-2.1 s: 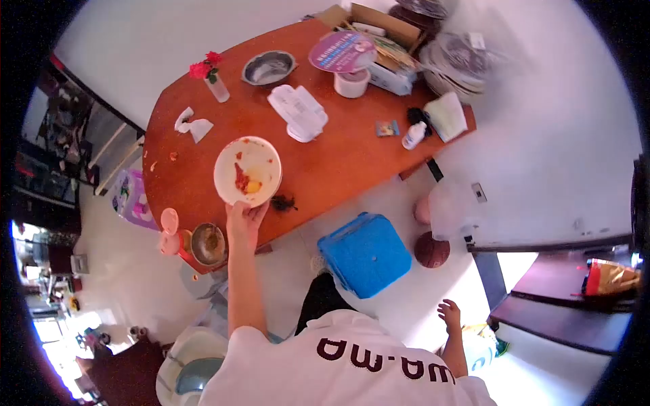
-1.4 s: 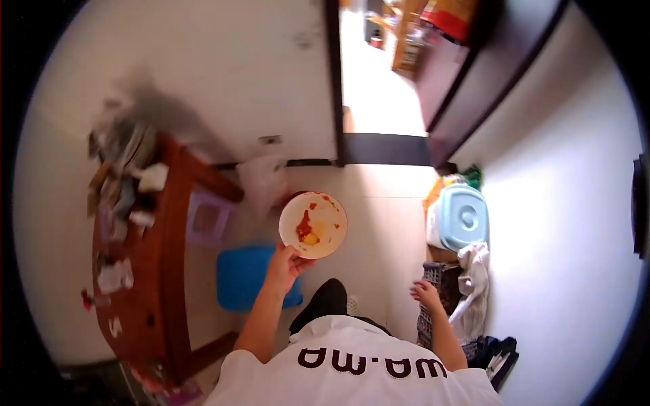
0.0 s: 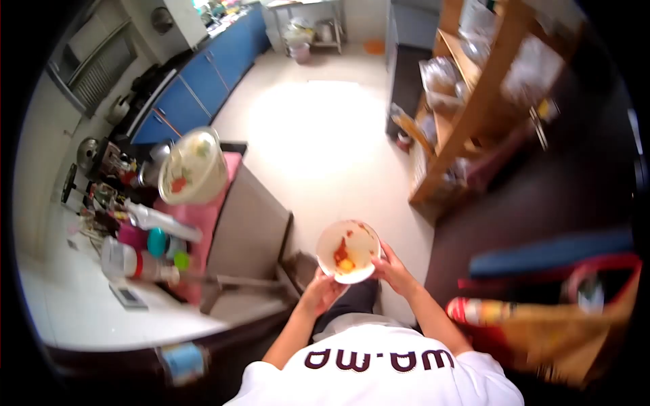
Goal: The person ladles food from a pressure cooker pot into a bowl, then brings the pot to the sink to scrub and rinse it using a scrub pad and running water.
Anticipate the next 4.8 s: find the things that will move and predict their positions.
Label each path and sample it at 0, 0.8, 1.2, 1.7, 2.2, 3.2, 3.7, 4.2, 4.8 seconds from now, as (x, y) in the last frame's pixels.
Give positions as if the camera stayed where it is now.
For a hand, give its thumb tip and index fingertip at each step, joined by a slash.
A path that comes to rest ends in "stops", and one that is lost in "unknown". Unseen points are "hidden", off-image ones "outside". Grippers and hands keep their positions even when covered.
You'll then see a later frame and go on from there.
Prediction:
white ceramic bowl: (348, 251) (271, 86) (206, 107) (165, 124) (140, 149) (137, 159) stops
black rice cooker: hidden (103, 167) (103, 167) (103, 167) (103, 167) (103, 167) (96, 171) (93, 183) (94, 184)
left hand: (332, 276)/(334, 258) (262, 85)/(260, 88) (202, 102)/(202, 107) (162, 116)/(162, 122) (139, 134)/(139, 142) (109, 145)/(99, 152) (103, 156)/(92, 164) (97, 169)/(88, 175) (128, 150)/(122, 159)
right hand: (373, 263)/(375, 245) (280, 69)/(278, 71) (229, 77)/(229, 83) (203, 83)/(205, 87) (146, 115)/(144, 118) (118, 148)/(118, 151) (110, 155)/(112, 159) (106, 167)/(108, 171) (127, 97)/(126, 101)

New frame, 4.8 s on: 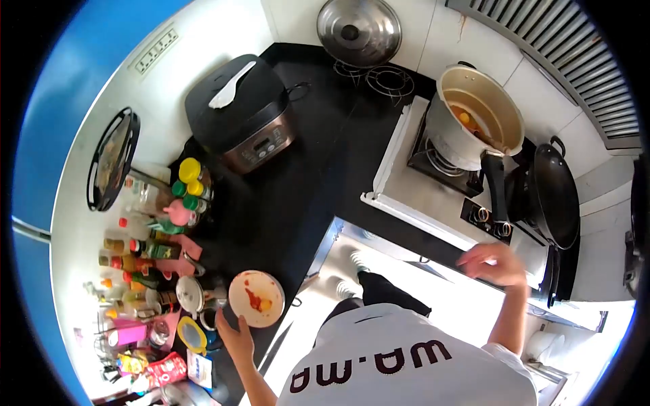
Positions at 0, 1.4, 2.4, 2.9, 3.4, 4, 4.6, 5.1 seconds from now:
white ceramic bowl: (256, 298) (333, 175) stops
pressure cooker pot with black handle: (473, 118) (473, 118) (477, 120) (457, 145) (421, 152) (407, 154) stops
metal ladle with wooden handle: (487, 139) (511, 109) (509, 112) (459, 134) (411, 154) (413, 138) (412, 128) (406, 135)
left hand: (241, 319)/(219, 308) (325, 193)/(316, 194) (494, 200)/(486, 200) (450, 258)/(441, 255) (410, 278)/(403, 273) (395, 282)/(389, 277) (392, 286)/(388, 281) (385, 285)/(381, 281)
right hand: (471, 271)/(462, 260) (532, 115)/(531, 110) (518, 89)/(520, 89) (476, 124)/(478, 126) (417, 165)/(407, 153) (379, 124)/(388, 113) (370, 86)/(403, 105) (385, 123)/(399, 120)

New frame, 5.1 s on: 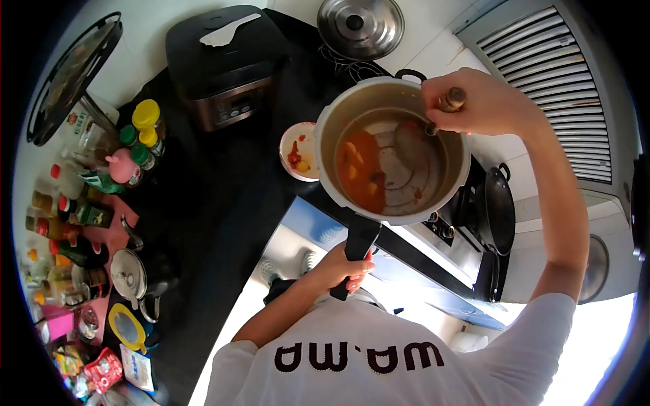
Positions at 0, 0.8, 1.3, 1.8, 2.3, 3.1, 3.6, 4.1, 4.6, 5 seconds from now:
pressure cooker pot with black handle: (392, 150) (373, 141) (363, 141) (357, 127) (350, 127) (351, 128) (347, 129) (344, 130) stops
metal ladle with wooden handle: (429, 130) (389, 131) (365, 125) (353, 118) (347, 115) (326, 114) (307, 115) (323, 120) (284, 127) (291, 118)
left hand: (373, 268)/(367, 265) (372, 256)/(371, 251) (370, 241)/(368, 237) (369, 233)/(365, 229) stops
right hand: (434, 114)/(444, 117) (376, 104)/(392, 109) (352, 109)/(365, 111) (334, 105)/(358, 111) (333, 104)/(350, 109) (312, 96)/(324, 94) (289, 85)/(316, 96) (315, 106)/(328, 107) (263, 114)/(277, 112) (278, 103)/(288, 101)

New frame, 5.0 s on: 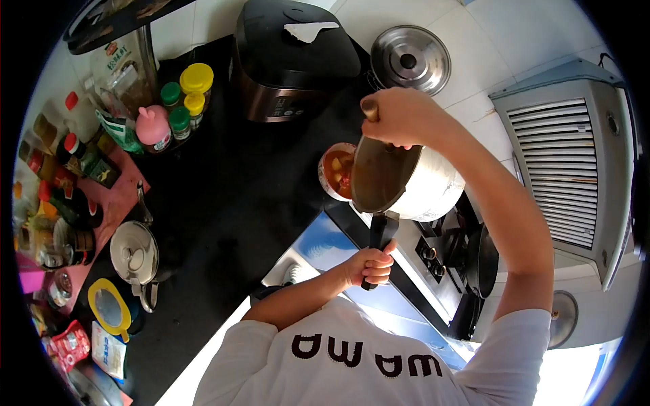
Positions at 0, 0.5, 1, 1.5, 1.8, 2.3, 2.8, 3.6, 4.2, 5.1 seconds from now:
pressure cooker pot with black handle: (405, 166) (407, 170) (406, 169) (407, 169) (422, 169) (428, 173) (417, 169) (417, 167) (414, 167) (421, 171)
metal ladle with wooden handle: (376, 144) (363, 148) (378, 154) (409, 149) (431, 160) (418, 162) (399, 145) (377, 147) (368, 150) (371, 160)
left hand: (388, 257)/(384, 254) (387, 260)/(384, 256) (386, 261)/(384, 256) (386, 263)/(383, 259) (403, 278)/(400, 270) (413, 277)/(407, 269) (405, 268)/(400, 261) (402, 265)/(398, 260) (396, 268)/(392, 263) (401, 274)/(397, 269)
right hand: (372, 128)/(375, 127) (351, 141)/(351, 128) (375, 158)/(373, 144) (405, 159)/(404, 150) (415, 144)/(428, 139) (403, 140)/(424, 149) (388, 122)/(403, 126) (363, 137)/(371, 131) (365, 160)/(366, 147) (367, 172)/(370, 156)

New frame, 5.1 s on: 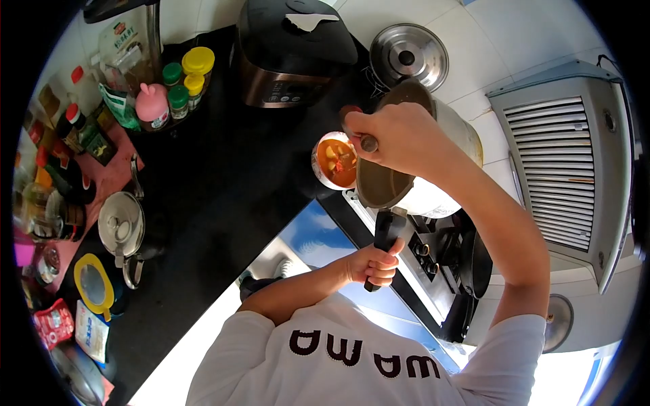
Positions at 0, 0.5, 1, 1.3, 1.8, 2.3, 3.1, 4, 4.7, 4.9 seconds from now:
pressure cooker pot with black handle: (414, 154) (416, 158) (425, 165) (430, 175) (470, 236) (486, 378) (478, 400) (498, 355) (492, 347) (491, 347)
metal ladle with wooden handle: (363, 136) (373, 145) (410, 128) (427, 141) (503, 268) outside outside (494, 364) (493, 356) (493, 356)
left hand: (392, 260)/(389, 255) (396, 258)/(391, 256) (405, 262)/(397, 257) (407, 263)/(399, 258) (406, 305)/(402, 296) outside/(453, 405) (469, 402)/(468, 399) (486, 368)/(485, 367) (482, 364)/(482, 362) (482, 365)/(481, 363)
right hand: (358, 148)/(362, 133) (375, 153)/(380, 143) (427, 131)/(435, 131) (453, 141)/(456, 144) (525, 299)/(517, 295) outside outside (492, 367)/(491, 366) (494, 340)/(493, 340) (494, 339)/(492, 339)

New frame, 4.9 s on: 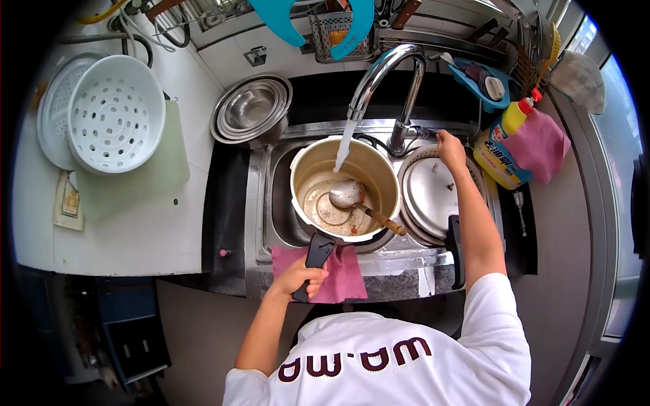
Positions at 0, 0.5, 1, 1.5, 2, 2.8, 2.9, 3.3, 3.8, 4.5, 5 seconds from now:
pressure cooker pot with black handle: (344, 190) (344, 192) (345, 195) (351, 198) (350, 195) (349, 192) (350, 191) (348, 190) (332, 200) (316, 191) (338, 185)
chrome gooseneck faucet: (403, 67) (398, 67) (398, 67) (391, 56) (389, 56) (389, 55) (389, 54) (391, 53) (389, 52) (394, 65) (392, 65)
left hand: (326, 274)/(325, 269) (326, 273)/(325, 268) (328, 274)/(325, 269) (331, 274)/(326, 268) (330, 267)/(325, 261) (327, 251)/(322, 249) (327, 247)/(322, 245) (335, 241)/(327, 241) (309, 259)/(303, 259) (299, 269)/(299, 265) (329, 268)/(327, 263)
right hand: (439, 135)/(440, 138) (362, 155)/(355, 151) (351, 159)/(341, 144) (333, 101)/(336, 101) (328, 100)/(332, 99) (324, 98)/(331, 99) (325, 99)/(331, 99) (326, 98)/(330, 98) (319, 87)/(329, 88) (343, 113)/(344, 111) (364, 139)/(362, 125)

